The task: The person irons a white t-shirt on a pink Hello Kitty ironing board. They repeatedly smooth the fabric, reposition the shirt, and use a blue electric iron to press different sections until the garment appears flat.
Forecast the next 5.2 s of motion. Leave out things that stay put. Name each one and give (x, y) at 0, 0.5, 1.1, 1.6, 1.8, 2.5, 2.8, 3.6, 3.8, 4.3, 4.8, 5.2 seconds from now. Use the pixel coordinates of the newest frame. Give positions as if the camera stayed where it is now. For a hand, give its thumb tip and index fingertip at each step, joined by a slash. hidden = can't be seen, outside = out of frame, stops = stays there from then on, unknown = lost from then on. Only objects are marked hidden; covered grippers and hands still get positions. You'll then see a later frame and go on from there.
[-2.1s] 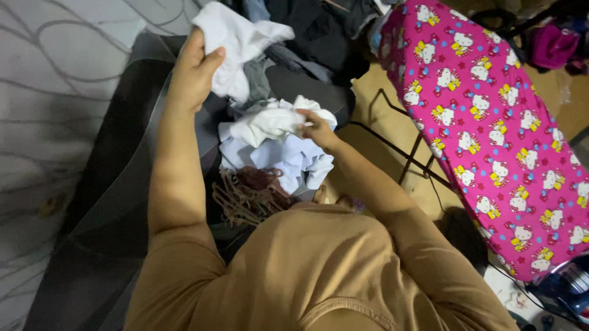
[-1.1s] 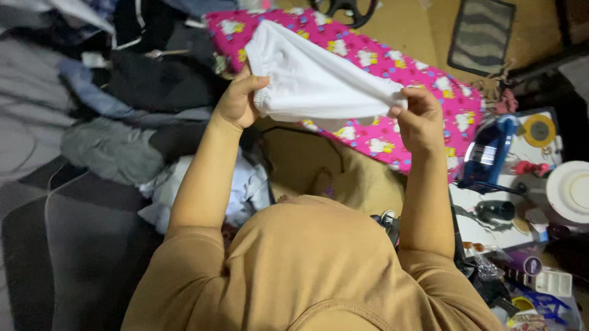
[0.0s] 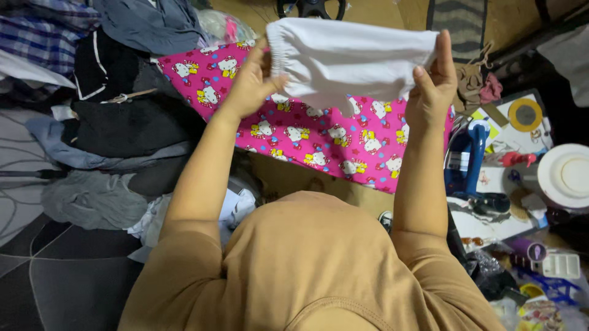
white shorts: (350, 61) (362, 109) (330, 110) (321, 125) (320, 120) (328, 114) (325, 118) (324, 124) (318, 120) (316, 120) (309, 118) (305, 117)
blue electric iron: (467, 161) (467, 161) (467, 161) (467, 161) (467, 161) (467, 161) (467, 161) (467, 161) (472, 132) (484, 139) (372, 110) (351, 114)
left hand: (288, 79)/(274, 33) (295, 125)/(295, 67) (288, 109)/(280, 80) (275, 129)/(279, 103) (287, 100)/(277, 79) (300, 68)/(296, 68) (300, 70)/(294, 65) (340, 86)/(346, 64) (306, 68)/(310, 44) (291, 86)/(280, 80) (291, 88)/(279, 85) (284, 83)/(277, 81)
right hand: (413, 69)/(445, 31) (421, 111)/(457, 79) (339, 157)/(361, 144) (339, 185)/(349, 164) (375, 136)/(377, 136) (373, 97)/(377, 100) (370, 99)/(380, 101) (391, 134)/(415, 122) (458, 133)/(501, 122) (482, 134)/(507, 138) (369, 106)/(390, 97) (347, 113)/(364, 101)

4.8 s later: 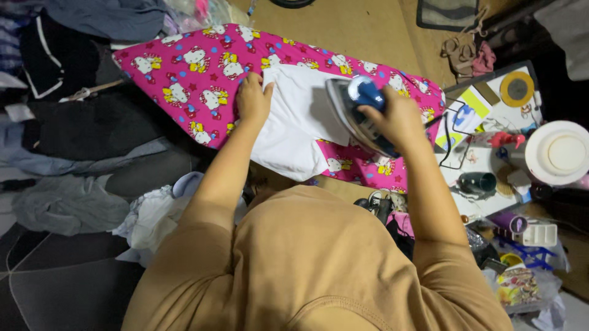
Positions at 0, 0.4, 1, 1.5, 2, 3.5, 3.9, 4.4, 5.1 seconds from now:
white shorts: (294, 118) (290, 116) (289, 120) (292, 121) (289, 119) (279, 120) (280, 119) (276, 119) (285, 116)
blue electric iron: (364, 115) (342, 118) (329, 106) (347, 106) (329, 95) (310, 90) (311, 88) (303, 88) (361, 104)
left hand: (272, 85)/(259, 82) (265, 80)/(256, 78) (262, 80)/(255, 80) (262, 80)/(256, 81) (263, 82)/(257, 78) (258, 100)/(254, 72) (257, 99)/(253, 72) (257, 101)/(252, 72) (256, 99)/(249, 68)
right hand: (360, 110)/(382, 99) (336, 116)/(354, 102) (319, 100)/(339, 88) (340, 102)/(357, 87) (323, 92)/(340, 75) (303, 89)/(318, 71) (305, 89)/(319, 71) (296, 88)/(310, 71) (355, 98)/(376, 86)

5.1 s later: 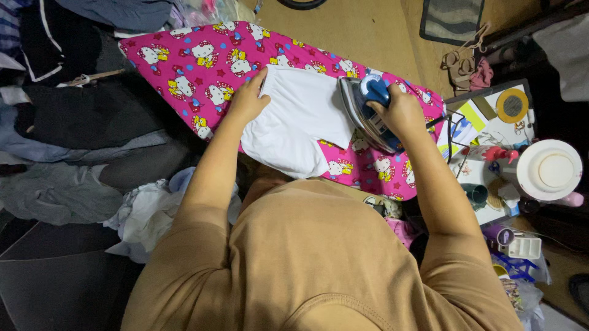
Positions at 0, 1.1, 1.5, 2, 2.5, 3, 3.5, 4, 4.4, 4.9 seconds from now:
white shorts: (294, 118) (291, 118) (295, 116) (284, 118) (279, 129) (291, 118) (284, 122) (289, 119) (290, 118) (284, 123)
blue electric iron: (372, 112) (351, 109) (369, 129) (330, 121) (306, 111) (354, 127) (315, 109) (352, 122) (349, 117) (321, 102)
right hand: (368, 105)/(389, 96) (345, 106)/(363, 92) (371, 137)/(381, 119) (327, 126)/(338, 107) (301, 113)/(314, 93) (352, 131)/(367, 115) (307, 107)/(325, 92) (348, 122)/(367, 107) (344, 116)/(360, 99) (313, 103)/(327, 82)

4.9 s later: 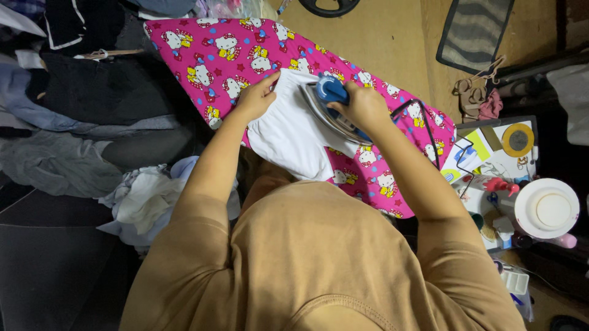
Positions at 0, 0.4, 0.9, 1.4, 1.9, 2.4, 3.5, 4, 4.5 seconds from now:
white shorts: (296, 124) (294, 125) (302, 121) (291, 127) (297, 123) (297, 125) (291, 126) (304, 126) (317, 128)
blue electric iron: (337, 109) (329, 108) (374, 143) (326, 118) (352, 128) (342, 115) (339, 105) (387, 142) (443, 185)
left hand: (274, 95)/(277, 73) (272, 96)/(277, 73) (274, 95)/(277, 72) (271, 96)/(274, 73) (271, 96)/(274, 73) (273, 96)/(277, 74) (270, 96)/(273, 75) (272, 98)/(276, 78) (286, 104)/(287, 82)
right hand: (329, 108)/(346, 90) (322, 106)/(341, 92) (371, 148)/(386, 131) (316, 116)/(335, 103) (343, 127)/(364, 116) (333, 109)/(354, 102) (328, 99)/(346, 87) (373, 131)/(396, 128) (436, 174)/(453, 183)

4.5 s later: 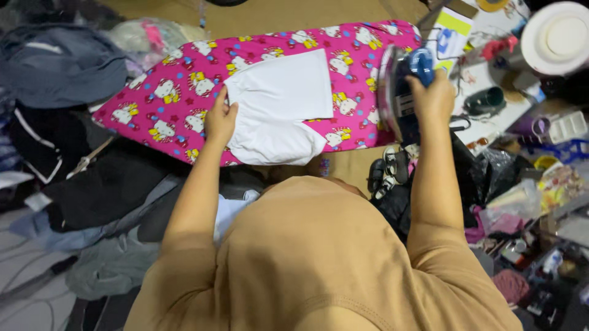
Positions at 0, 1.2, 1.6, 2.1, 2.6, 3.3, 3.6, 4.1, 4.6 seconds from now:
white shorts: (278, 109) (285, 102) (286, 101) (291, 97) (302, 85) (292, 65) (291, 66) (292, 70) (289, 75)
blue electric iron: (407, 92) (454, 60) (446, 56) stops
left hand: (236, 107)/(224, 88) (245, 124)/(228, 104) (249, 124)/(247, 112) (262, 118)/(266, 97) (261, 95)/(255, 61) (262, 92)/(265, 74) (259, 102)/(260, 86) (263, 109)/(254, 82) (251, 92)/(243, 95)
right hand: (409, 78)/(431, 75) (447, 42)/(463, 48) (443, 49)/(474, 29) (306, 154)/(306, 155) (356, 110)/(348, 109) (341, 99)/(354, 85) (336, 114)/(348, 100) (361, 97)/(375, 90) (439, 44)/(458, 41)

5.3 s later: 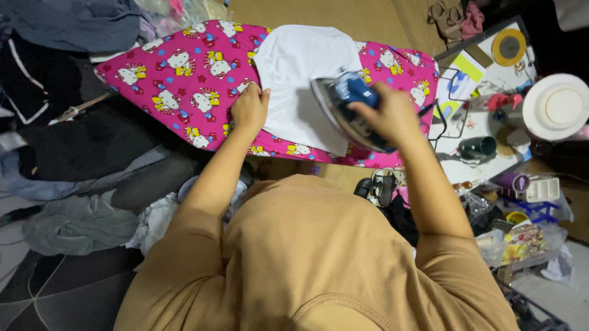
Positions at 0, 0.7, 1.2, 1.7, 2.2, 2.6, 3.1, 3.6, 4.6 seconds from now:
blue electric iron: (354, 110) (366, 127) (353, 111) (337, 113) (320, 118) (358, 131) (309, 131) (349, 140) (335, 134)
right hand: (352, 107)/(371, 94) (365, 122)/(388, 117) (348, 113)/(364, 96) (332, 112)/(347, 93) (314, 116)/(328, 98) (357, 134)/(368, 114) (306, 133)/(317, 112) (350, 145)/(361, 126) (333, 138)/(345, 117)

